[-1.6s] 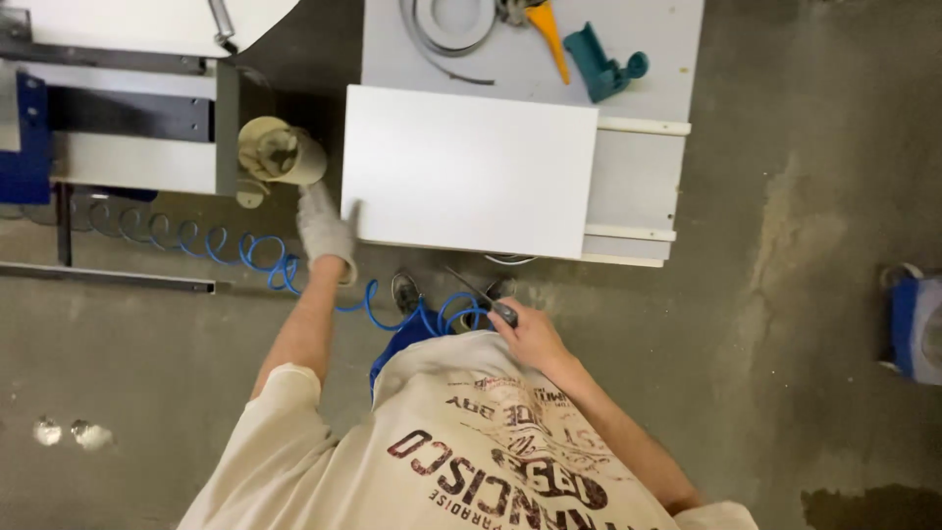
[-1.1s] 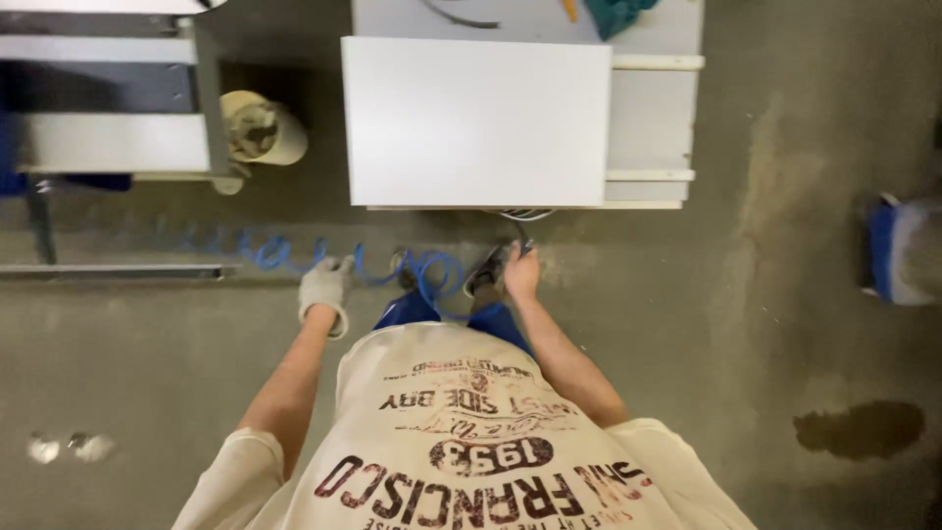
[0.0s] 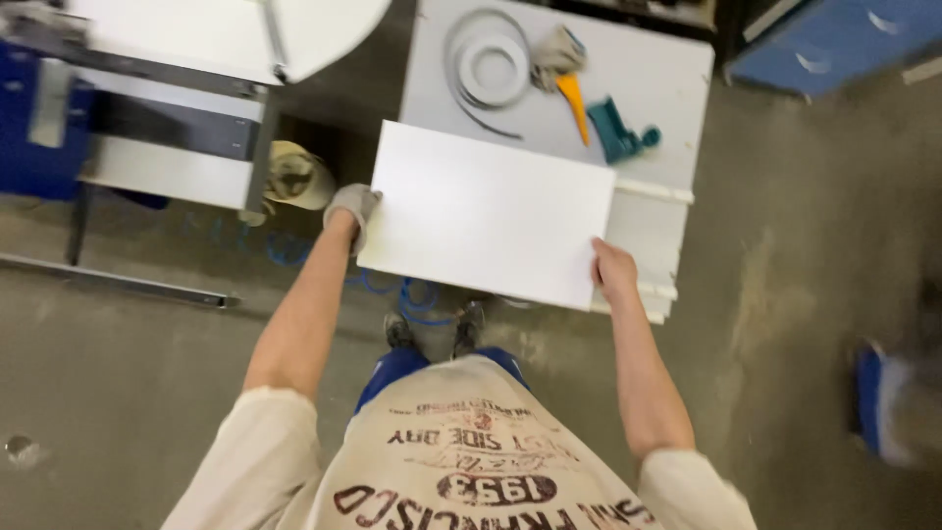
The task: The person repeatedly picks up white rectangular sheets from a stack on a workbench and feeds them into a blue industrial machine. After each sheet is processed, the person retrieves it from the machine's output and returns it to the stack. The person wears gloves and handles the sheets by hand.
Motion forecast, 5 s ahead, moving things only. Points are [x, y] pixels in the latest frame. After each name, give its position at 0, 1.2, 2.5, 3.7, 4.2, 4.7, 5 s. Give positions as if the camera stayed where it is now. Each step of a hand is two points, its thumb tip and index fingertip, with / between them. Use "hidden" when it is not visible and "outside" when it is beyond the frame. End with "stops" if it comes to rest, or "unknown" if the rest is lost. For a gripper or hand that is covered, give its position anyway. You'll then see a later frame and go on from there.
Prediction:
white rectangular panel: [487, 215] [181, 217] [186, 187] [174, 194] stops
air blow gun with blue coiled hose: hidden hidden [482, 297] [203, 166] [271, 287] [496, 330] [487, 316]
left hand: [382, 195]/[373, 198] [154, 322]/[148, 318] [168, 306]/[152, 298] [181, 109]/[136, 77] [130, 299]/[89, 308] [266, 395]/[267, 397] [278, 363]/[278, 371]
right hand: [597, 239]/[594, 247] [207, 103]/[220, 91] [490, 293]/[506, 292] [236, 174]/[260, 183] [293, 293]/[306, 287] [495, 319]/[493, 328] [500, 300]/[497, 301]

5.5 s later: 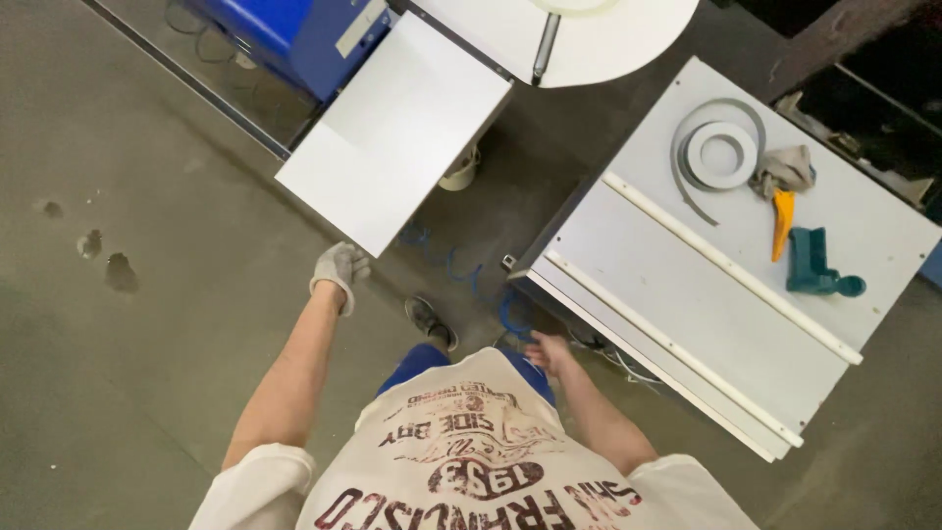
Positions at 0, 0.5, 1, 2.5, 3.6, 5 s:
white rectangular panel: [393, 134] [389, 137] [370, 124] [346, 136] stops
left hand: [354, 249]/[356, 249] [352, 237]/[355, 235] [332, 225]/[338, 227] [265, 206]/[269, 190] outside outside
right hand: [534, 328]/[538, 336] [428, 200]/[429, 207] [435, 110]/[443, 123] [230, 191]/[242, 221] outside outside

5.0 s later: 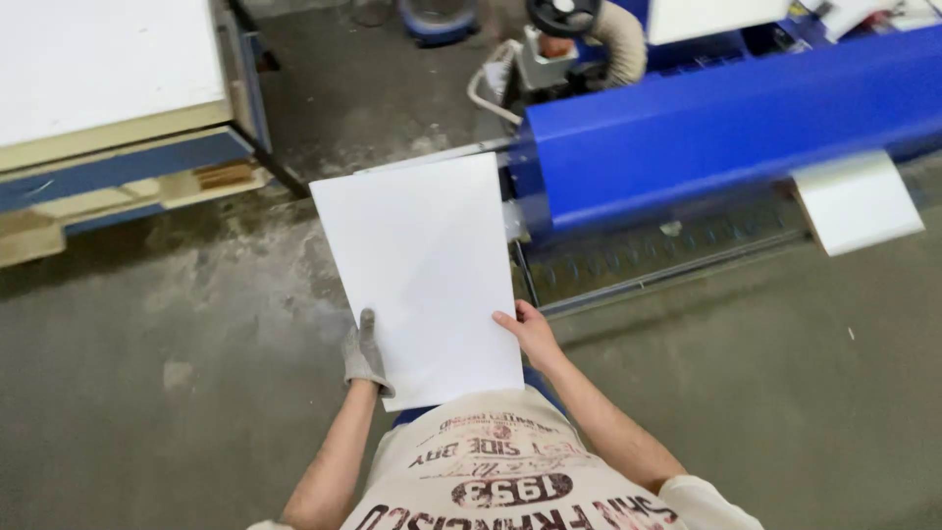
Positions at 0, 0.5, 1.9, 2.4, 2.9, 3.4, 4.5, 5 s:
white rectangular panel: [422, 280] [618, 349] outside outside outside outside outside outside
left hand: [374, 299]/[377, 319] [520, 304]/[515, 301] outside outside outside outside outside outside/[941, 223]
right hand: [491, 311]/[501, 304] [643, 416]/[654, 425] outside outside outside outside outside/[934, 130] outside

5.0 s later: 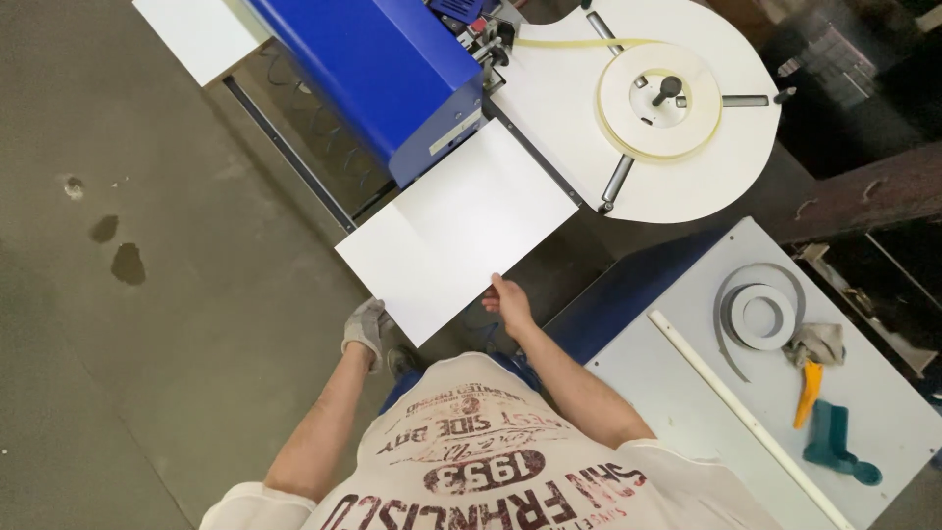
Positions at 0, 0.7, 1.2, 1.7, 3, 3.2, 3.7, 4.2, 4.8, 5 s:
white rectangular panel: [456, 231] [464, 231] [463, 230] [463, 231] [449, 222] [447, 219] [440, 215] [432, 211] [418, 203] [412, 200]
left hand: [383, 305]/[380, 301] [395, 315]/[386, 299] [396, 316]/[388, 300] [395, 315]/[385, 299] [386, 301]/[379, 284] [384, 295]/[375, 279] [383, 280]/[371, 265] [384, 287]/[376, 271] [355, 283]/[354, 271] [317, 301]/[319, 286]
right hand: [498, 273]/[494, 285] [489, 281]/[490, 286] [489, 281]/[490, 287] [488, 283]/[489, 288] [478, 270]/[479, 274] [475, 265]/[477, 269] [467, 252]/[469, 257] [453, 247]/[457, 252] [374, 293]/[383, 279] [367, 288]/[377, 279]

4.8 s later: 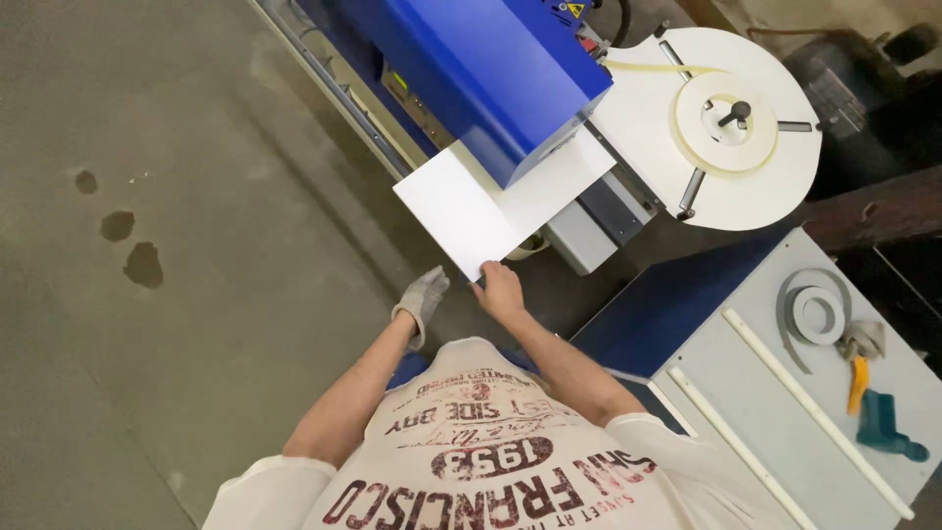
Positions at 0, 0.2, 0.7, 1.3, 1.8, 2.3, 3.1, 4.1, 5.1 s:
white rectangular panel: [497, 203] [488, 200] [471, 188] [441, 170] [306, 26] stops
left hand: [446, 278]/[439, 266] [409, 294]/[406, 281] [349, 296]/[354, 288] [273, 250]/[290, 247] [204, 162]/[222, 160] [111, 15]/[128, 17] outside outside [81, 66]/[98, 82]
right hand: [473, 287]/[482, 273] [466, 281]/[476, 272] [452, 264]/[462, 261] [428, 240]/[435, 240] [286, 112]/[288, 116] outside outside outside outside

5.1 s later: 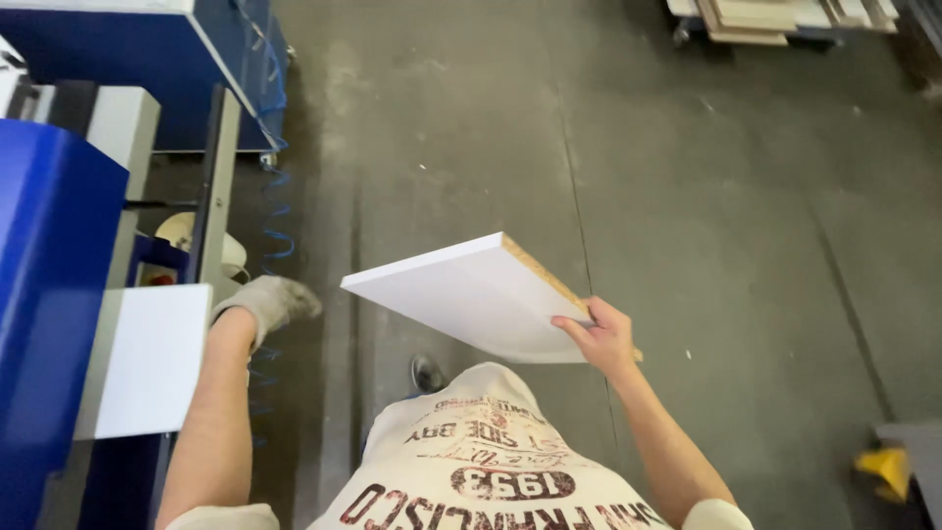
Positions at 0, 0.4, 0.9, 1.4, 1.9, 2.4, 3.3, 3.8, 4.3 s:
white rectangular panel: [478, 302] [468, 164] outside [255, 31] [197, 90] [165, 79] [163, 107] stops
left hand: [312, 300]/[318, 298] [413, 165]/[396, 159] [326, 21]/[310, 42] [214, 42]/[232, 82] [226, 99]/[261, 128] [201, 60]/[239, 81] [244, 101]/[258, 124] [241, 101]/[253, 126] [240, 93]/[252, 120]
right hand: [558, 320]/[577, 315] [507, 166]/[526, 154] outside outside [117, 59]/[99, 58] [90, 103]/[64, 102] [192, 88]/[203, 94] [185, 90]/[196, 96] [184, 85]/[195, 92]

